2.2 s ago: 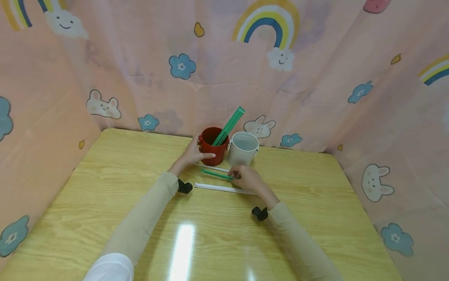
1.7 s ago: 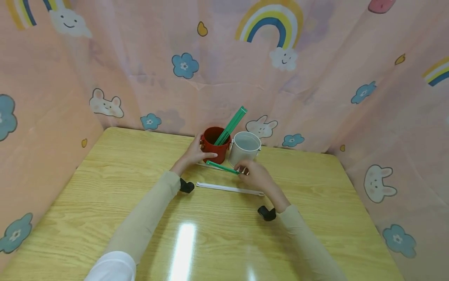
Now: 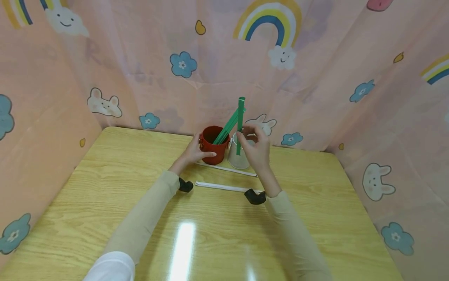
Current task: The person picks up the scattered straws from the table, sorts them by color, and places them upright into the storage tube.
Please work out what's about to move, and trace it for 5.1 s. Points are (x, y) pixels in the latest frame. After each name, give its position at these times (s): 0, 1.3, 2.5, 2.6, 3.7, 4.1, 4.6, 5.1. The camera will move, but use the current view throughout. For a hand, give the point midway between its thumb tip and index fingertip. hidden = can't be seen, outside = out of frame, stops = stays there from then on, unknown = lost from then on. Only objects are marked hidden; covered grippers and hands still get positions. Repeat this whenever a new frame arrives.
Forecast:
left hand: (217, 141) (217, 142) (218, 142) (218, 142) (217, 141) (218, 141) (209, 145) (211, 159)
right hand: (245, 130) (237, 128) (240, 128) (242, 130) (258, 140) (257, 144) (253, 144) (253, 145)

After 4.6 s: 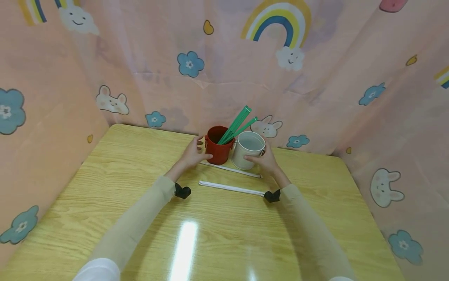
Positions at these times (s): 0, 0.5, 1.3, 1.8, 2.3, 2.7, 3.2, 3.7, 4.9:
white wrapped straw with dark tip: (231, 169) (231, 169) (232, 170) (230, 175) (231, 177) (230, 181) (227, 178) (227, 165) (247, 129)
left hand: (214, 145) (215, 159) (235, 169) (233, 175) (234, 177) (231, 178) (225, 177) (225, 169) (249, 136)

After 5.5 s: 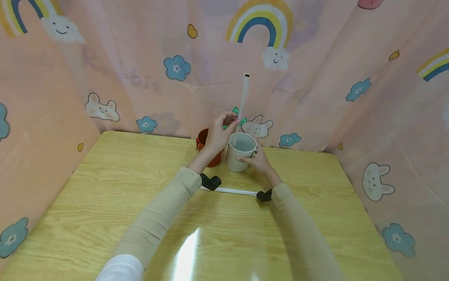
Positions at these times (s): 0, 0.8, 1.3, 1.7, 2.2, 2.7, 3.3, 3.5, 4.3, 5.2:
white wrapped straw with dark tip: (242, 109) (254, 135) (259, 142) stops
white wrapped straw with flat end: (225, 190) (225, 190) (225, 190) (225, 190) (225, 190) (225, 190) (222, 187) (220, 183) (219, 178) (224, 176)
white wrapped straw with bent tip: (225, 191) (225, 191) (225, 191) (225, 191) (225, 191) (225, 191) (222, 188) (219, 185) stops
left hand: (246, 120) (254, 141) (252, 142) (247, 146) (242, 164) (237, 181) (230, 184) (227, 182) (224, 179) (224, 179)

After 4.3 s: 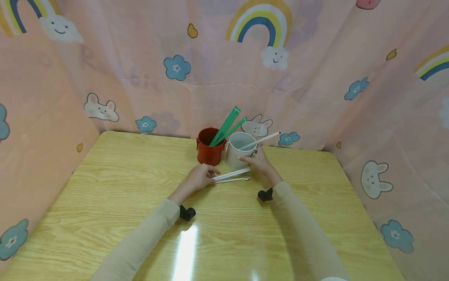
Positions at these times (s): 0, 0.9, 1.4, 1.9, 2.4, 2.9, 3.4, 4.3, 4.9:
white wrapped straw with flat end: (220, 177) (224, 175) (233, 167) (237, 153) (243, 146) (245, 127) (249, 121) (254, 144) (259, 143)
left hand: (225, 178) (224, 178) (231, 170) (238, 157) (243, 149) (245, 134) (253, 127) (256, 145) (250, 148)

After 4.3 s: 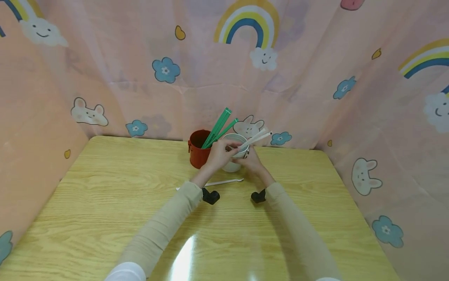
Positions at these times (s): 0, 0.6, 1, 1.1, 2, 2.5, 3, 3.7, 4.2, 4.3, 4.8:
white wrapped straw with bent tip: (210, 184) (210, 184) (210, 184) (210, 184) (211, 184) (211, 185) (210, 182) (207, 175) (210, 166) (212, 164) (221, 148)
left hand: (247, 146) (241, 149) (233, 157) (230, 161) (220, 183) (220, 184) (217, 181) (214, 175) (218, 165) (220, 163) (228, 147)

